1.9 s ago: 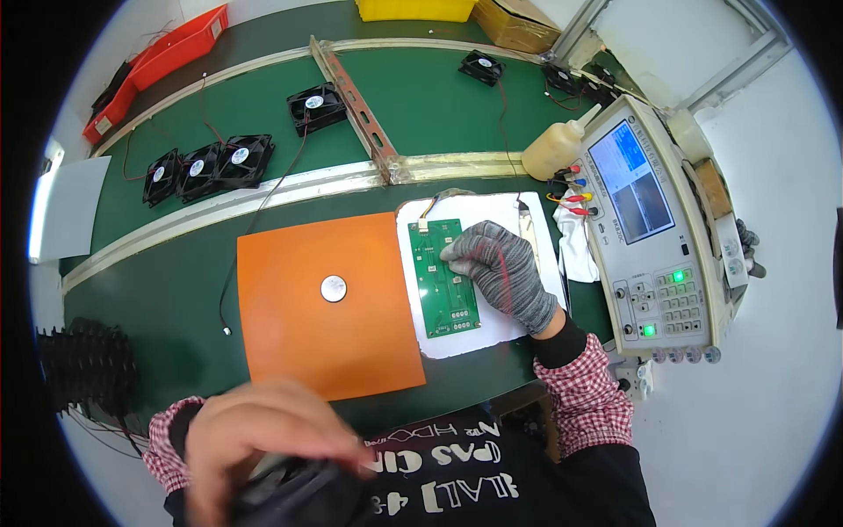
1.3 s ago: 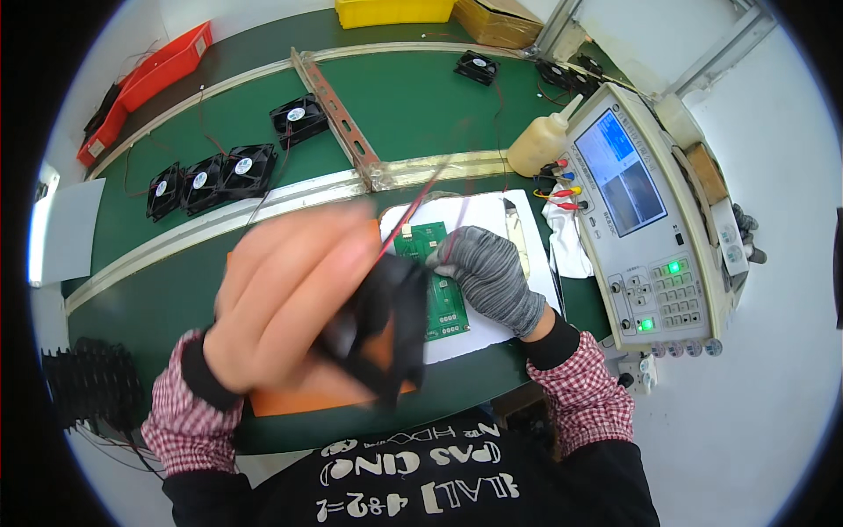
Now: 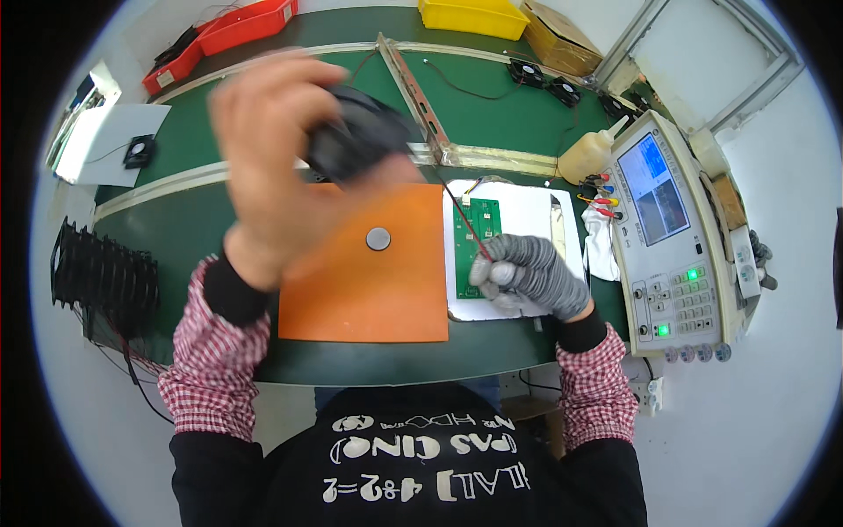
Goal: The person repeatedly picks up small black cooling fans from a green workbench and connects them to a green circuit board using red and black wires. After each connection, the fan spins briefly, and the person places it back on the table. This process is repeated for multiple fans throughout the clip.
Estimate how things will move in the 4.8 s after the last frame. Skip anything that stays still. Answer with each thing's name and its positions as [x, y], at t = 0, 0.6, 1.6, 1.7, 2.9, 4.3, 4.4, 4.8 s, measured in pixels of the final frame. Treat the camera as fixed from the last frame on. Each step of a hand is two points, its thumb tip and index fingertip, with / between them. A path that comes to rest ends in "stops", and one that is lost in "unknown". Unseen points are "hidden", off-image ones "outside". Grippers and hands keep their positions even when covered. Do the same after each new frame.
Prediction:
black cooling fan: [356, 133] [381, 245] [235, 190] [247, 208] [529, 44] stops
black cooling fan: [303, 113] [303, 113] [303, 113] [303, 113] [268, 87] [465, 297] [508, 188] [508, 134]
black cooling fan: [371, 123] [371, 123] [371, 123] [371, 123] [371, 123] [371, 123] [371, 123] [430, 150]
left hand: [388, 153]/[333, 105] [398, 255]/[384, 199] [284, 386]/[371, 235] [306, 404]/[367, 231] [282, 110]/[268, 134] [442, 324]/[466, 253] [469, 219]/[497, 134] [425, 178]/[445, 125]
right hand: [499, 271]/[477, 276] [492, 231]/[499, 222] [485, 249]/[487, 240] [484, 249]/[487, 239] [506, 226]/[500, 210] [477, 246]/[484, 234] [484, 240]/[489, 231] [505, 223]/[526, 187]

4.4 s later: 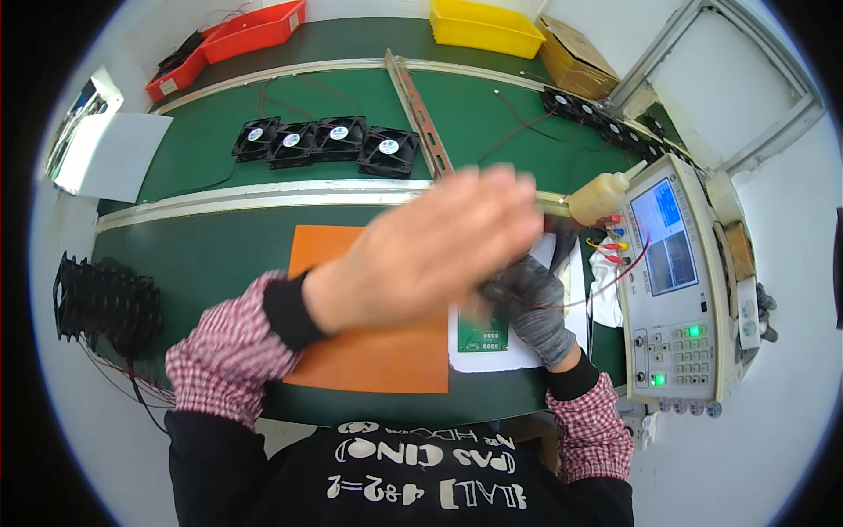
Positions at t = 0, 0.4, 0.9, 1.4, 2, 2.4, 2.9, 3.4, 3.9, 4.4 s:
black cooling fan: [520, 270] [525, 200] [525, 136] [524, 92] stops
black cooling fan: [389, 150] [439, 189] [307, 201] [379, 299] [352, 472] [359, 436] [548, 130] stops
black cooling fan: [340, 137] [340, 137] [340, 137] [340, 137] [340, 137] [340, 137] [384, 153] [308, 197] [311, 204] [386, 302]
left hand: [477, 288]/[513, 210] [435, 225]/[458, 169] [302, 228]/[333, 198] [378, 323]/[386, 249] [320, 503]/[385, 398] [388, 475]/[388, 342] [393, 191]/[406, 125] [311, 251]/[345, 227] [291, 219]/[328, 198] [349, 292]/[403, 286]
right hand: [492, 287]/[498, 278] [514, 277]/[538, 241] [508, 282]/[504, 271] [489, 289]/[487, 278] [494, 294]/[486, 285] [489, 294]/[485, 282] [523, 275]/[545, 244] [506, 288]/[498, 273] [496, 325]/[487, 322] [488, 289]/[493, 279]

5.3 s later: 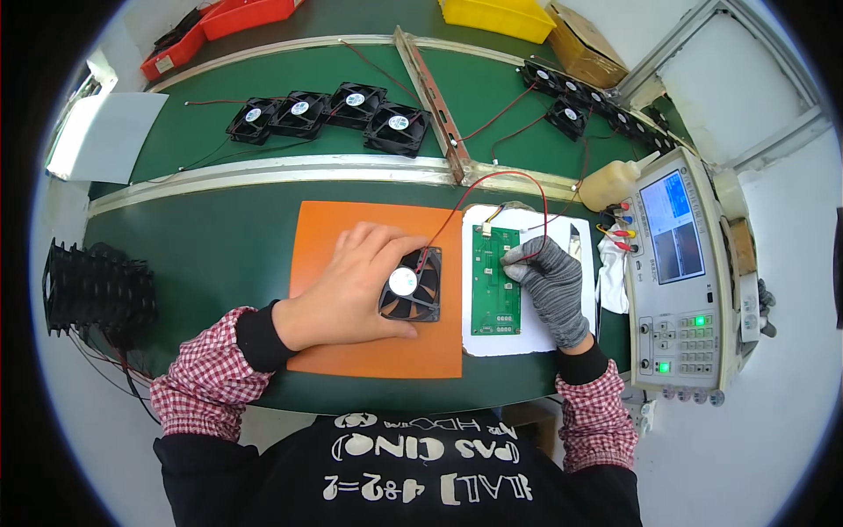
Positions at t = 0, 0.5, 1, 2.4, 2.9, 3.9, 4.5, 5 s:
black cooling fan: [410, 283] [427, 428] [344, 501] [517, 72] stops
black cooling fan: [396, 129] [396, 129] [396, 129] [404, 265] [417, 293] [556, 262] [545, 101] [545, 101]
black cooling fan: [356, 105] [356, 105] [356, 105] [356, 105] [356, 105] [356, 105] [356, 105] [528, 271]
left hand: [409, 333]/[425, 242] [396, 450]/[417, 398] [334, 487]/[400, 414] [402, 311]/[415, 210] [416, 327]/[443, 263] [508, 292]/[542, 182] [453, 140]/[469, 81] [504, 297]/[531, 175]
right hand: [509, 270]/[512, 259] [504, 273]/[504, 260] [500, 275]/[501, 262] [510, 269]/[511, 260] [504, 276]/[509, 267] [505, 269]/[513, 265] [511, 273]/[531, 218] [483, 348]/[468, 303]

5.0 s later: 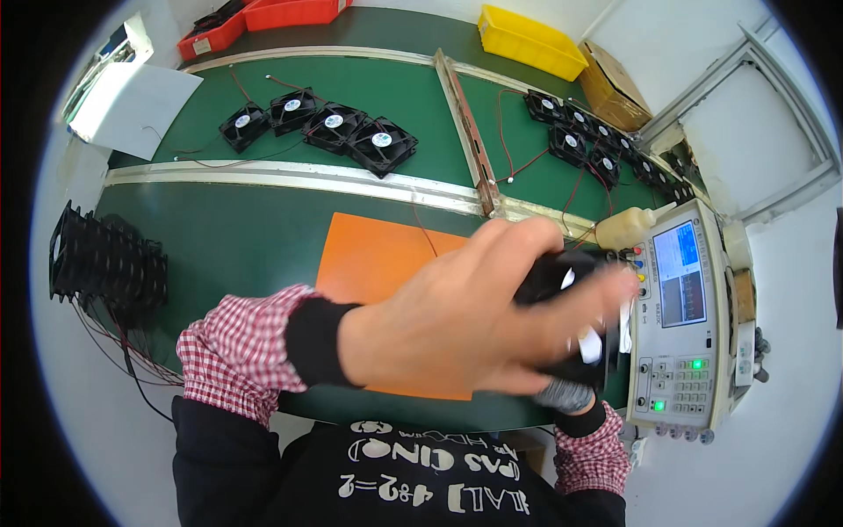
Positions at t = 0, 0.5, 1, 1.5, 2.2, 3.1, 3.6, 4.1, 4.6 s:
black cooling fan: [566, 316] [411, 292] [445, 317] [425, 396] [638, 174] hidden hidden hidden hidden
black cooling fan: [382, 145] [382, 145] [382, 145] [382, 145] [491, 211] [428, 290] [379, 479] [347, 434] [564, 147]
left hand: [532, 334]/[581, 229] [405, 245]/[387, 247] [442, 360]/[471, 287] [368, 482]/[440, 364] [455, 243]/[456, 238] [425, 336]/[442, 256] [375, 446]/[349, 453] [375, 462]/[408, 412] [469, 169]/[493, 100]
right hand: [498, 377]/[488, 332] [533, 308]/[532, 293] [522, 306]/[518, 294] [522, 307]/[520, 297] [543, 304]/[572, 270] [524, 307]/[527, 299] [518, 308]/[522, 295] [516, 310]/[521, 299] [531, 300]/[541, 289]

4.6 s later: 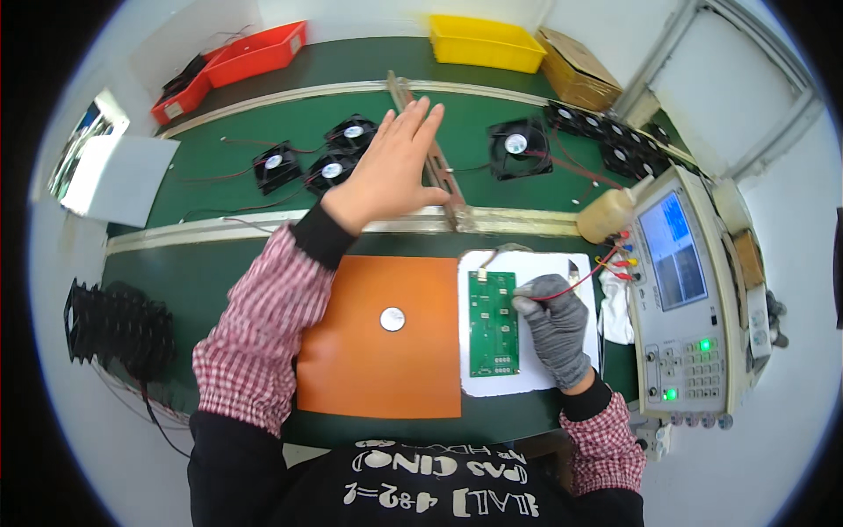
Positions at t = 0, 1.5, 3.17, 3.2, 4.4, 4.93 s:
black cooling fan: hidden [382, 309] [498, 158] [544, 141] stops
black cooling fan: [331, 174] [331, 174] [331, 174] [331, 174] [397, 322] [382, 477]
left hand: [433, 189]/[439, 119] [379, 284]/[378, 269] [459, 219]/[465, 154] [435, 203]/[436, 152] [384, 359]/[394, 289] [374, 498]/[373, 494]
right hand: [513, 305]/[521, 294] [514, 306]/[508, 296] [515, 308]/[517, 297] [515, 304]/[518, 293] [498, 316]/[509, 305] [496, 314]/[513, 307]

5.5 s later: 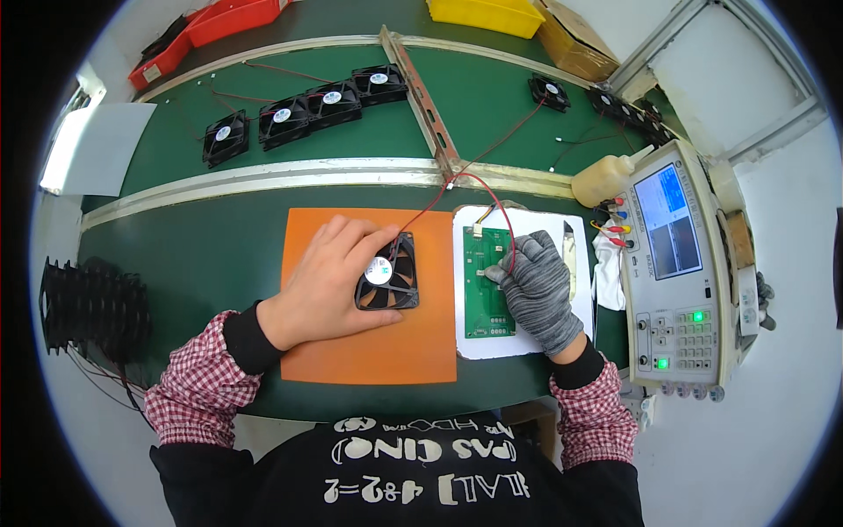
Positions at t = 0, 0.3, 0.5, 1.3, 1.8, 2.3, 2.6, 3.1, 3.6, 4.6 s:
black cooling fan: [379, 84] [379, 84] [379, 84] [379, 84] [447, 170] [303, 182] [388, 281] [392, 284] [290, 389] [553, 100]
black cooling fan: [386, 271] [391, 286] [380, 488] [534, 214] [552, 86] stops
black cooling fan: [332, 103] [332, 103] [332, 103] [332, 103] [332, 103] [332, 103] [332, 103] [332, 103] [332, 103] [467, 227]
left hand: [391, 313]/[396, 231] [393, 318]/[405, 254] [358, 462]/[386, 406] [492, 233]/[532, 150] [425, 202]/[460, 150] [291, 195]/[323, 160] [339, 249]/[380, 216] [401, 325]/[402, 240] [323, 465]/[392, 462] [417, 270]/[417, 267]
right hand: [493, 272]/[504, 264] [489, 274]/[504, 268] [489, 276]/[501, 266] [498, 269]/[511, 260] [519, 259]/[537, 228] [514, 261]/[514, 253] [506, 267]/[504, 256] [506, 269]/[497, 261] [502, 274]/[496, 263] [507, 279]/[527, 243]

